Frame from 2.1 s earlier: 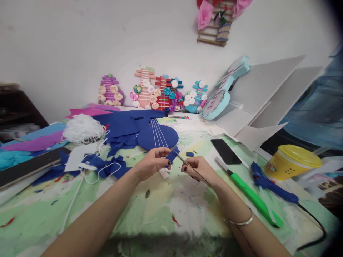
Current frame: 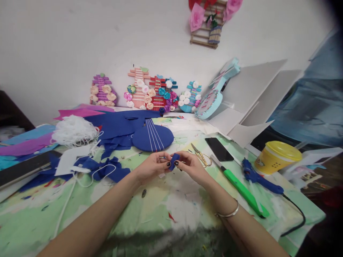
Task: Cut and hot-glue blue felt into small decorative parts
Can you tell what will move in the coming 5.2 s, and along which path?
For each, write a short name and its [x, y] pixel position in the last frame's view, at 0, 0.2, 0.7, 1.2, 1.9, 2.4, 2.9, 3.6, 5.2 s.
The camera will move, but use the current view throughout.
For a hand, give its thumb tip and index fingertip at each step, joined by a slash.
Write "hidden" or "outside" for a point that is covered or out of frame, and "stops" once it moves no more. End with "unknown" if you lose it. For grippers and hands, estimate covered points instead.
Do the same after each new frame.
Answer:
blue felt rectangle: [174, 161] [175, 163] [182, 173] [184, 178] stops
small white foam rectangle: hidden hidden hidden [181, 171] [181, 173] [180, 171] [170, 155] [174, 164] hidden
left hand: [174, 163]/[171, 161] [175, 165]/[171, 162] [178, 177]/[176, 168] [176, 172]/[178, 167] [179, 175]/[183, 174] [177, 173]/[180, 170] [168, 157]/[171, 153] [173, 166]/[179, 168] unknown
right hand: [175, 162]/[172, 158] [176, 165]/[173, 160] [182, 169]/[180, 166] [189, 179]/[184, 169] [205, 175]/[196, 170] [196, 189]/[187, 186] [255, 177]/[248, 171] [265, 183]/[261, 179] [188, 164]/[182, 165]

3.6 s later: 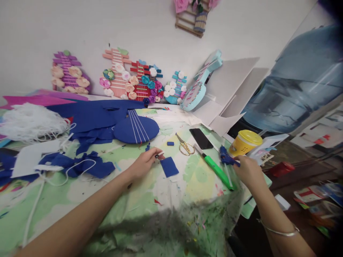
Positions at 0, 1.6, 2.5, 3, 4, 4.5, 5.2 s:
small white foam rectangle: [160, 154] hidden [163, 159] [157, 149] [162, 158] [163, 161] [162, 162]
blue hot glue gun: [228, 158] [228, 159] [228, 159] [228, 159] [220, 168] [188, 175] [187, 175]
right hand: [235, 164]/[233, 161] [173, 153]/[168, 154] [173, 184]/[169, 184] [191, 181]/[184, 171] [213, 175]/[212, 170] [183, 183]/[187, 191] [183, 183]/[185, 189]

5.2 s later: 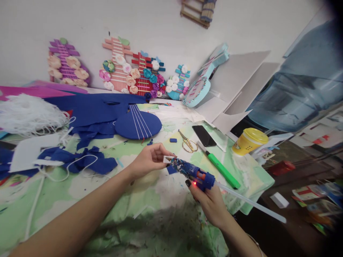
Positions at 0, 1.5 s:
right hand: [188, 182]/[191, 187] [194, 185]/[198, 192]

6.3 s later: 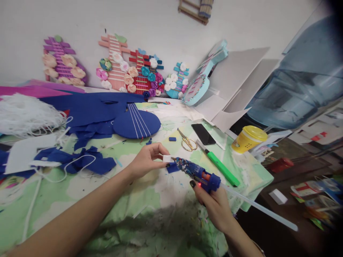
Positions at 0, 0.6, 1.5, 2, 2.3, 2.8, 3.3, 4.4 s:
small white foam rectangle: [168, 158] [168, 159] [167, 158] [167, 157] [166, 155] [165, 155] [167, 155] [192, 158]
blue hot glue gun: hidden [197, 176] [198, 177] [230, 158] [231, 157] [238, 161] stops
left hand: [171, 164]/[166, 158] [170, 164]/[166, 158] [171, 163]/[165, 157] [169, 162]/[164, 156] [168, 161]/[163, 154] [167, 161]/[162, 154] [169, 161]/[164, 154] [162, 167]/[173, 162]

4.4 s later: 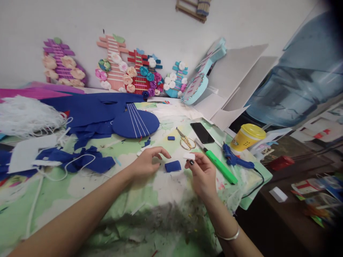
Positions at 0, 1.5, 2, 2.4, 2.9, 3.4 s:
blue felt rectangle: [173, 166] [166, 162] stops
small white foam rectangle: [189, 156] [189, 161] [179, 170] hidden hidden hidden
left hand: [160, 165]/[171, 161] [172, 164]/[170, 156] [176, 177]/[174, 171] [172, 172]/[167, 174] [176, 174]/[172, 180] [175, 171]/[172, 177]
right hand: [190, 161]/[191, 156] [192, 166]/[191, 160] [183, 176]/[182, 170] [182, 175]/[185, 164] [185, 181]/[180, 179] [183, 179]/[176, 173]

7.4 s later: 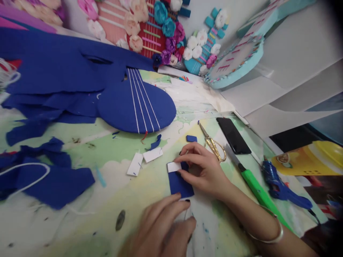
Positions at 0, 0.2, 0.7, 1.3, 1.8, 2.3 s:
blue felt rectangle: [180, 181] [180, 181] [180, 181] [184, 182] [185, 183] [187, 153]
small white foam rectangle: [174, 166] [178, 167] [192, 171] [186, 169] [187, 173] [177, 152]
left hand: [180, 231]/[194, 227] [168, 207]/[176, 189] [202, 174]/[194, 163] [191, 174]/[180, 166] [192, 178]/[184, 171] [180, 158]/[173, 154]
right hand: [182, 169]/[174, 164] [188, 169]/[180, 163] [207, 178]/[223, 159] [196, 179]/[190, 170] [197, 181]/[191, 174] [189, 172]/[186, 165]

